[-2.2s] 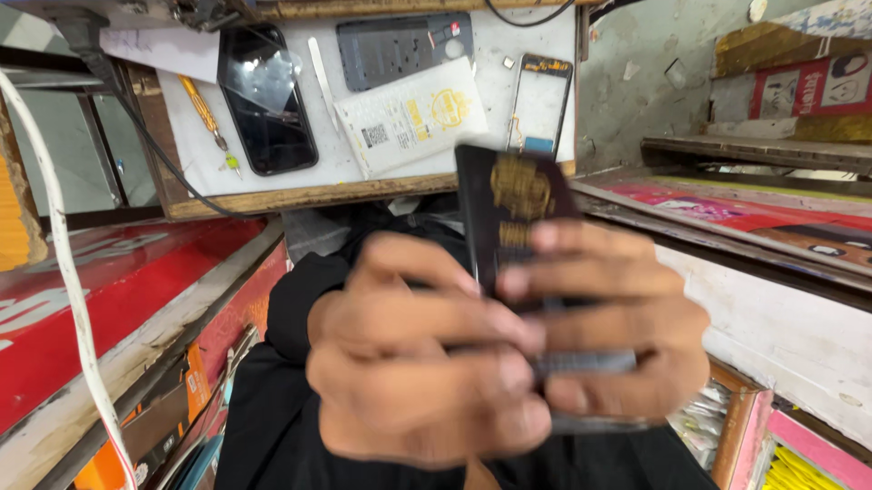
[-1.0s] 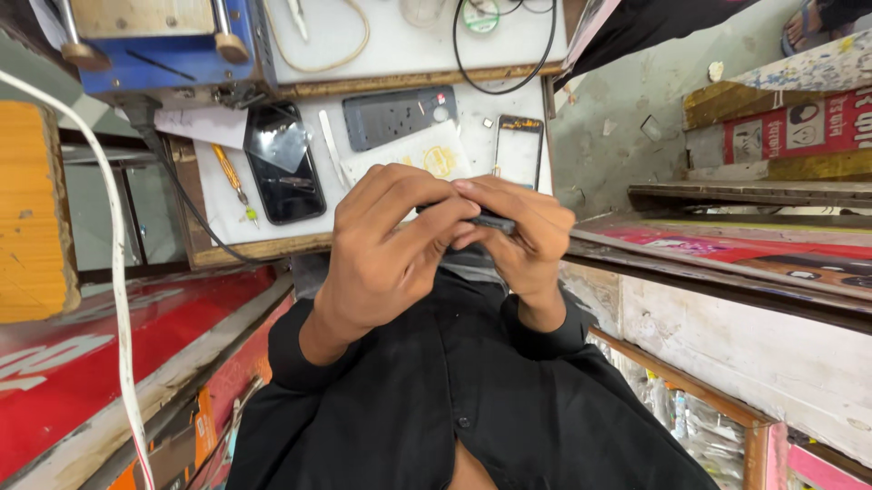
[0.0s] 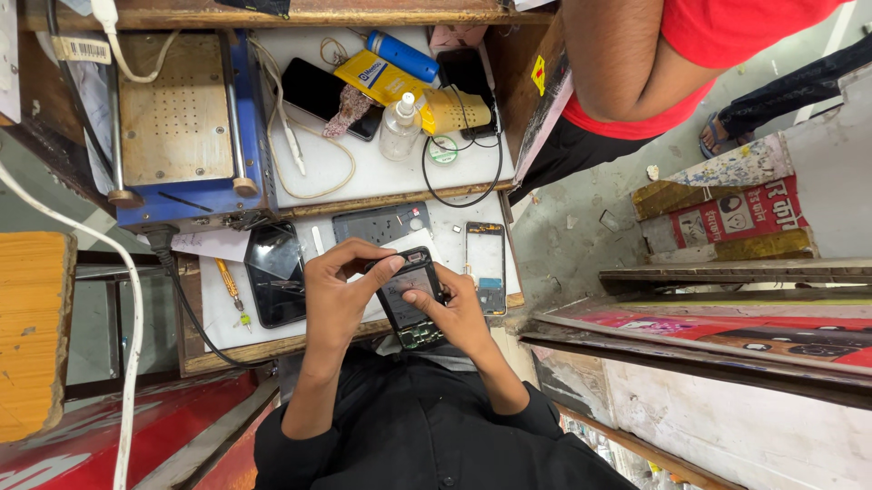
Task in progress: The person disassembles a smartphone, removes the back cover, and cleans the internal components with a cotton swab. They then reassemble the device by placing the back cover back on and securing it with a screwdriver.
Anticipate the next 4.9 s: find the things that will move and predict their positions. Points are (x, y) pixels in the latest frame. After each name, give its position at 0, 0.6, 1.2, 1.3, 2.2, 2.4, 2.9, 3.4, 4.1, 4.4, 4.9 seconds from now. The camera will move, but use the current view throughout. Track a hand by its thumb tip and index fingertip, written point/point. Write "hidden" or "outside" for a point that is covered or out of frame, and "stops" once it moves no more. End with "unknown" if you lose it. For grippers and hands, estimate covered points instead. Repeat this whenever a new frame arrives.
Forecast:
opened black smartphone: (414, 298) (423, 302) (484, 278) (485, 279) (419, 290) (404, 286) (397, 287) (397, 285) stops
white printed screen sleeve: (409, 242) (409, 242) (393, 277) (392, 279) (367, 283) (403, 311) stops
left hand: (398, 261)/(395, 255) (388, 262)/(386, 259) (385, 326)/(372, 283) (383, 326)/(367, 278) (375, 331)/(350, 279) (365, 335)/(339, 289) (339, 312)/(329, 297) (333, 291)/(326, 277) (371, 309)/(359, 268) (327, 263)/(319, 249) (330, 254)/(319, 262)
right hand: (405, 296)/(407, 279) (415, 296)/(411, 279) (487, 271)/(495, 244) (488, 271)/(495, 243) (411, 284)/(398, 260) (388, 285)/(383, 265) (382, 283)/(383, 259) (411, 287)/(409, 259) (422, 305)/(412, 251) stops

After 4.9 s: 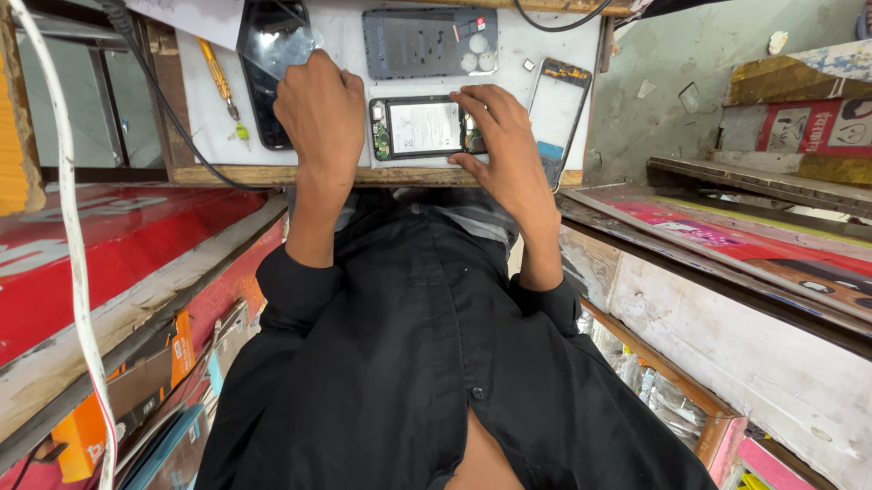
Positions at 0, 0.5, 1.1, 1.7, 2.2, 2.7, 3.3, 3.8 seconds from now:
left hand: (348, 70)/(333, 79) (336, 51)/(326, 41) (353, 58)/(332, 38) (356, 80)/(353, 63) (344, 121)/(346, 111) (373, 61)/(367, 31) (374, 63)/(371, 39) (376, 59)/(367, 46)
right hand: (451, 165)/(455, 93) (449, 164)/(455, 96) (450, 165)/(456, 100) (451, 164)/(456, 101) (504, 127)/(511, 112) (506, 52)/(509, 39) (494, 56)/(504, 45) (490, 56)/(504, 41)

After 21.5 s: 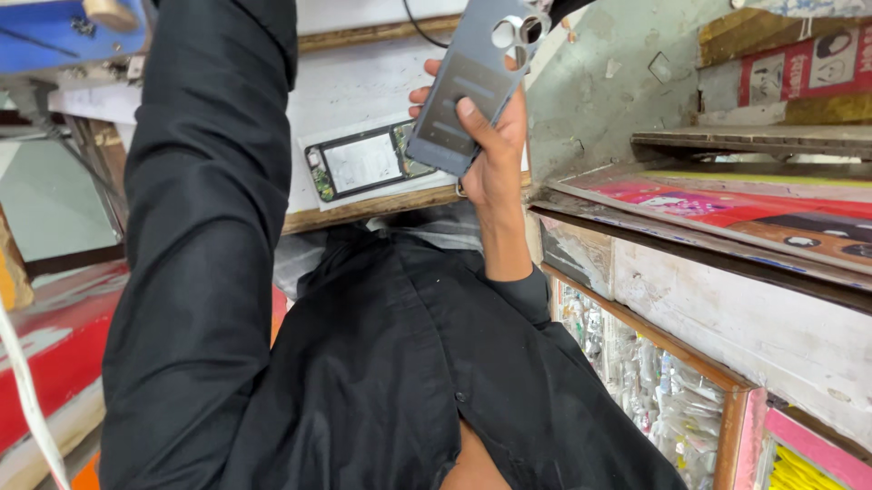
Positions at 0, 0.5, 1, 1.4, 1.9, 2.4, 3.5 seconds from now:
grey-blue phone back cover: (478, 82) (493, 120) (440, 109) (410, 119) (403, 121) (409, 98) (406, 100)
blue needle-tipped tool: hidden hidden (294, 128) (316, 229) (309, 229) (306, 200) (294, 191)
right hand: (462, 101)/(471, 51) (483, 137)/(484, 90) (429, 115)/(422, 69) (398, 123)/(403, 74) (399, 120)/(403, 73) (406, 91)/(411, 67) (411, 98)/(412, 66)

